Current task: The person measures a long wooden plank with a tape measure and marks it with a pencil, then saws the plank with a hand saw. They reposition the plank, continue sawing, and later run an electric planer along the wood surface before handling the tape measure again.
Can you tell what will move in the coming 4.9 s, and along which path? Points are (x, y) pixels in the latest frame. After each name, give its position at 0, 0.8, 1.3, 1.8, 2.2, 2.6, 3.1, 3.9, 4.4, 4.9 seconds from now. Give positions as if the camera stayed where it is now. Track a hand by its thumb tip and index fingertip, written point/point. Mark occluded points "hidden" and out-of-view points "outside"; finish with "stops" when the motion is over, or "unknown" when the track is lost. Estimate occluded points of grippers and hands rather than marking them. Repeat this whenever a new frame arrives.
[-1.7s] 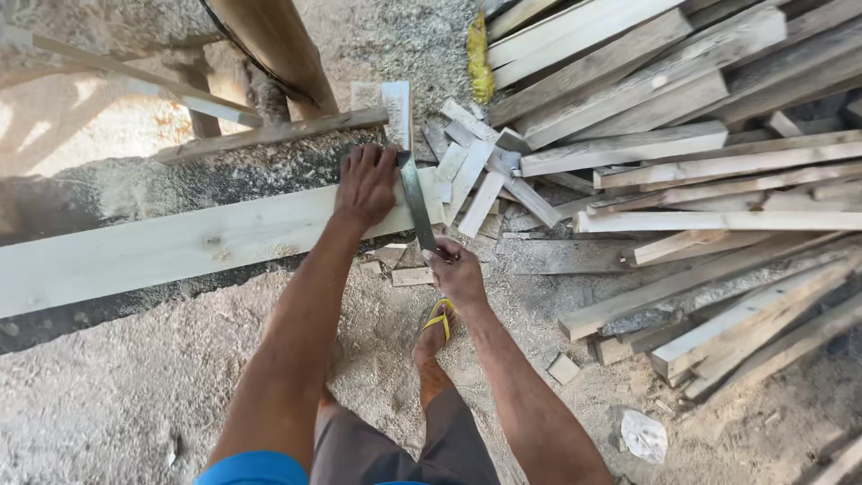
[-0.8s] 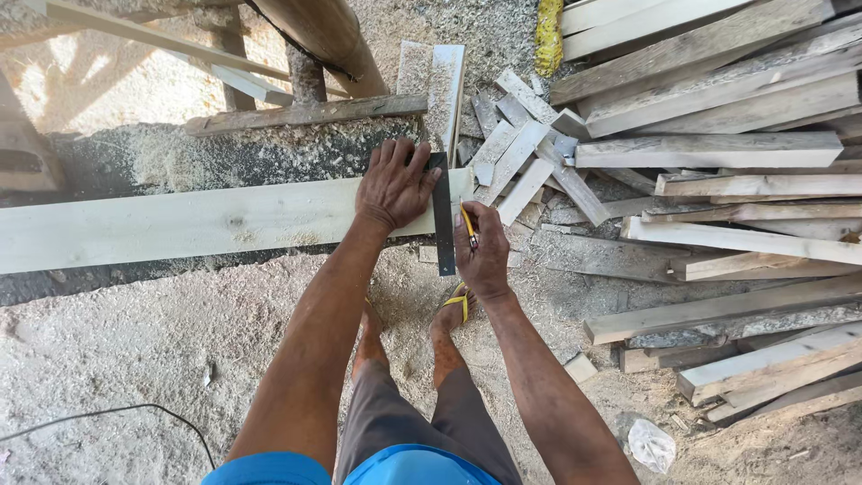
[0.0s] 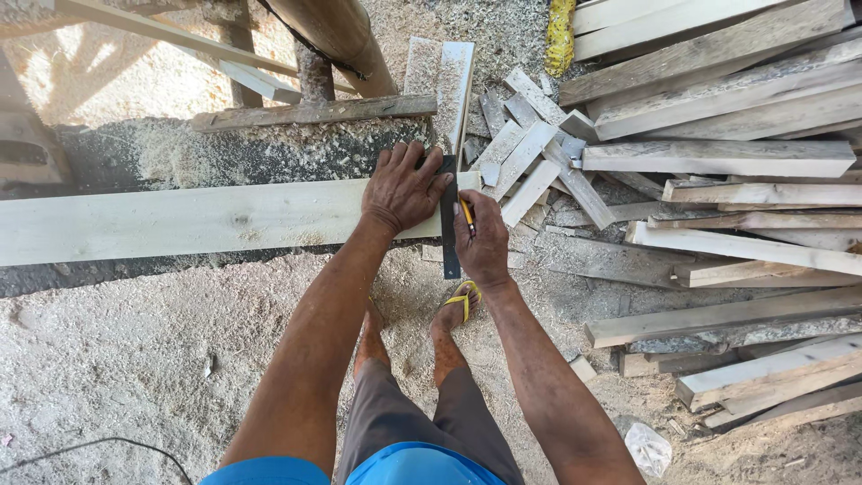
metal try square: (448, 216) (508, 196) (576, 152) (575, 178) (577, 200) (594, 234) (632, 260) (471, 445) outside outside
yellow pencil: (467, 216) (532, 270) (643, 106) (615, 98) (618, 118) (631, 155) (653, 183) (451, 312) (88, 458) outside
left hand: (455, 173)/(443, 148) (517, 149)/(502, 122) (575, 99)/(560, 73) (550, 146)/(520, 122) (545, 166)/(516, 147) (562, 202)/(529, 181) (596, 227)/(567, 208) (421, 422)/(381, 409) outside outside
right hand: (453, 203)/(459, 188) (519, 260)/(524, 248) (621, 113)/(659, 70) (604, 100)/(600, 82) (594, 131)/(585, 121) (604, 173)/(604, 162) (636, 192)/(626, 190) (447, 349)/(440, 346) (119, 478)/(104, 481) outside

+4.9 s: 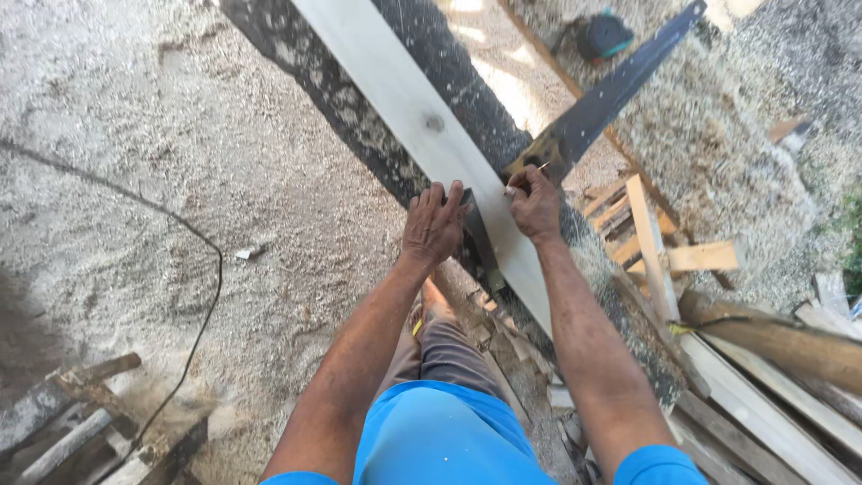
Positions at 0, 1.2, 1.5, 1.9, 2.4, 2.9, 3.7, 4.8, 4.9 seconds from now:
metal try square: (480, 236) outside outside outside outside outside outside outside outside
yellow pencil: (532, 175) outside outside outside outside outside outside outside outside
left hand: (468, 211)/(458, 187) outside outside outside outside outside outside outside outside
right hand: (507, 183)/(511, 176) outside outside outside outside outside outside outside outside

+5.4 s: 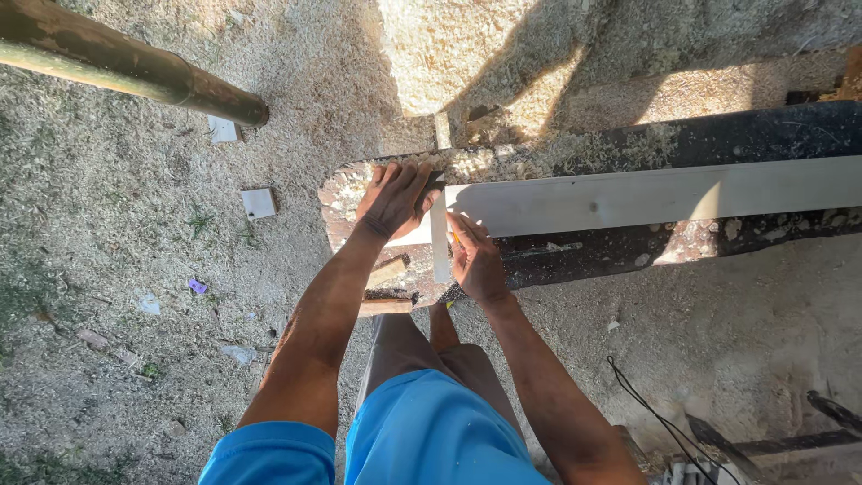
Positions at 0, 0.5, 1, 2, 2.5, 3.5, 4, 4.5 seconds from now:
metal try square: (439, 229) (440, 224) (438, 216) (431, 198) (434, 198) (442, 182) (512, 238) (578, 239)
yellow pencil: (453, 236) (459, 189) (451, 209) (457, 196) (455, 185) hidden hidden (592, 256)
left hand: (433, 196)/(427, 161) (434, 186)/(428, 152) (436, 174)/(428, 142) (423, 152)/(418, 129) (428, 150)/(422, 129) (447, 141)/(438, 122) (548, 250)/(528, 229) (618, 268)/(630, 223)
right hand: (462, 248)/(450, 211) (455, 187)/(455, 170) (458, 214)/(447, 182) (451, 194)/(448, 168) (453, 181)/(445, 150) (491, 221)/(490, 212) (539, 307)/(559, 284) (622, 307)/(641, 291)

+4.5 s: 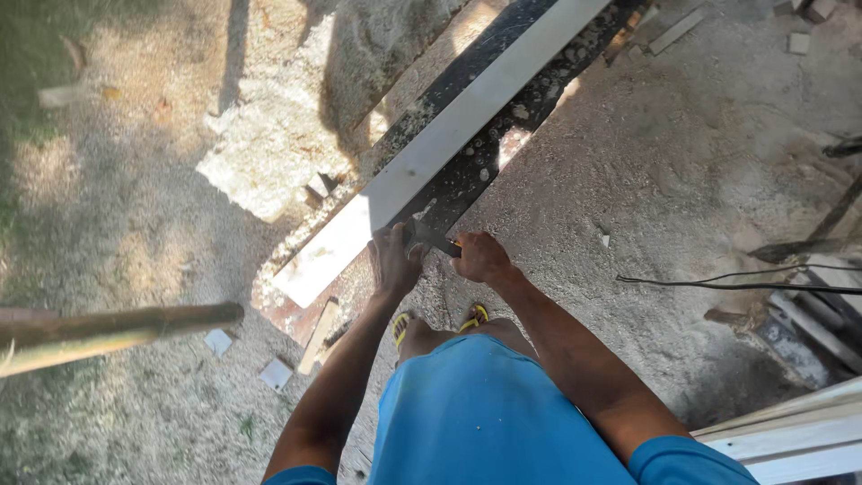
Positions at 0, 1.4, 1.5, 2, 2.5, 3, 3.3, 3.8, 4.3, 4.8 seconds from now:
metal try square: (438, 241) outside outside outside outside outside outside outside hidden hidden
yellow pencil: (457, 242) outside outside outside outside outside outside outside hidden hidden
left hand: (423, 242)/(401, 217) outside outside outside outside outside outside outside outside outside
right hand: (449, 259)/(457, 241) outside outside outside outside outside outside outside outside outside

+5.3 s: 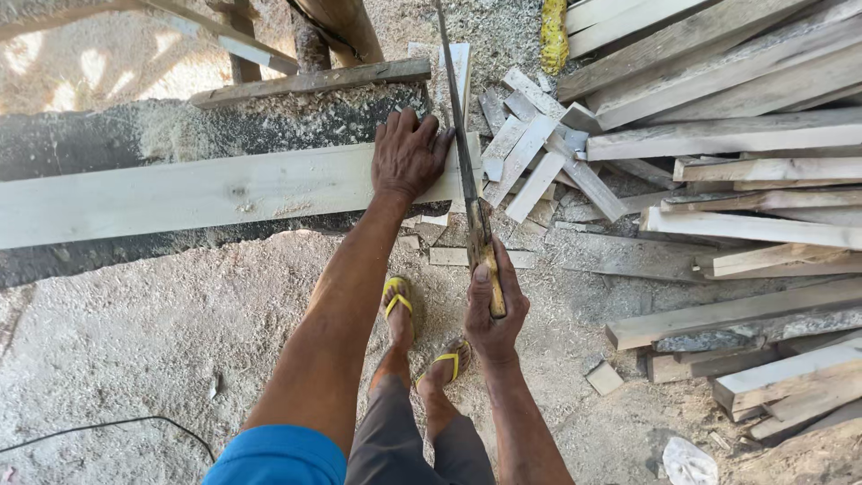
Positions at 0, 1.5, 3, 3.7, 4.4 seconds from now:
hand saw with wooden handle: (466, 162) (478, 240) (468, 239) (458, 153) (467, 263)
left hand: (458, 125)/(433, 132) (453, 132)/(436, 138) (445, 125)/(429, 130) (437, 130)/(425, 129) (435, 119)/(422, 128)
right hand: (484, 272)/(495, 240) (493, 350)/(503, 318) (477, 351)/(489, 321) (465, 261)/(474, 237) (470, 367)/(484, 337)

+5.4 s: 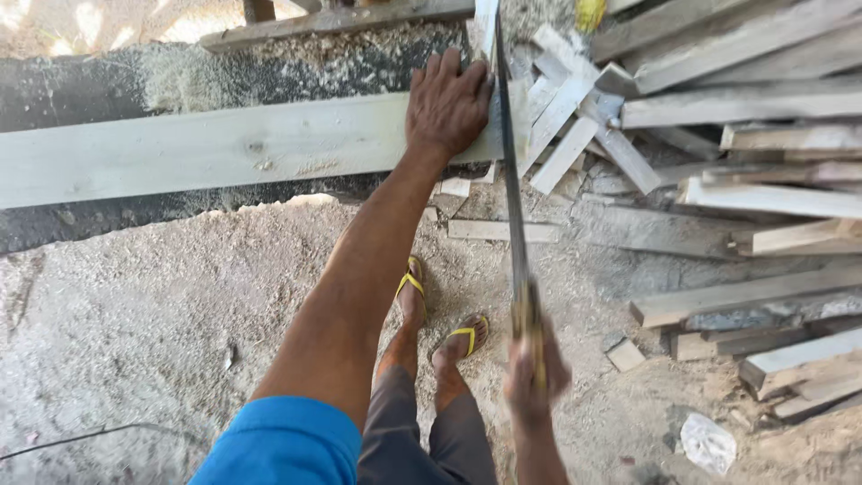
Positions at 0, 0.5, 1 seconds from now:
hand saw with wooden handle: (515, 202) (508, 188) (502, 172)
right hand: (527, 342)/(537, 307) (519, 321)/(541, 283) (523, 293)/(525, 265)

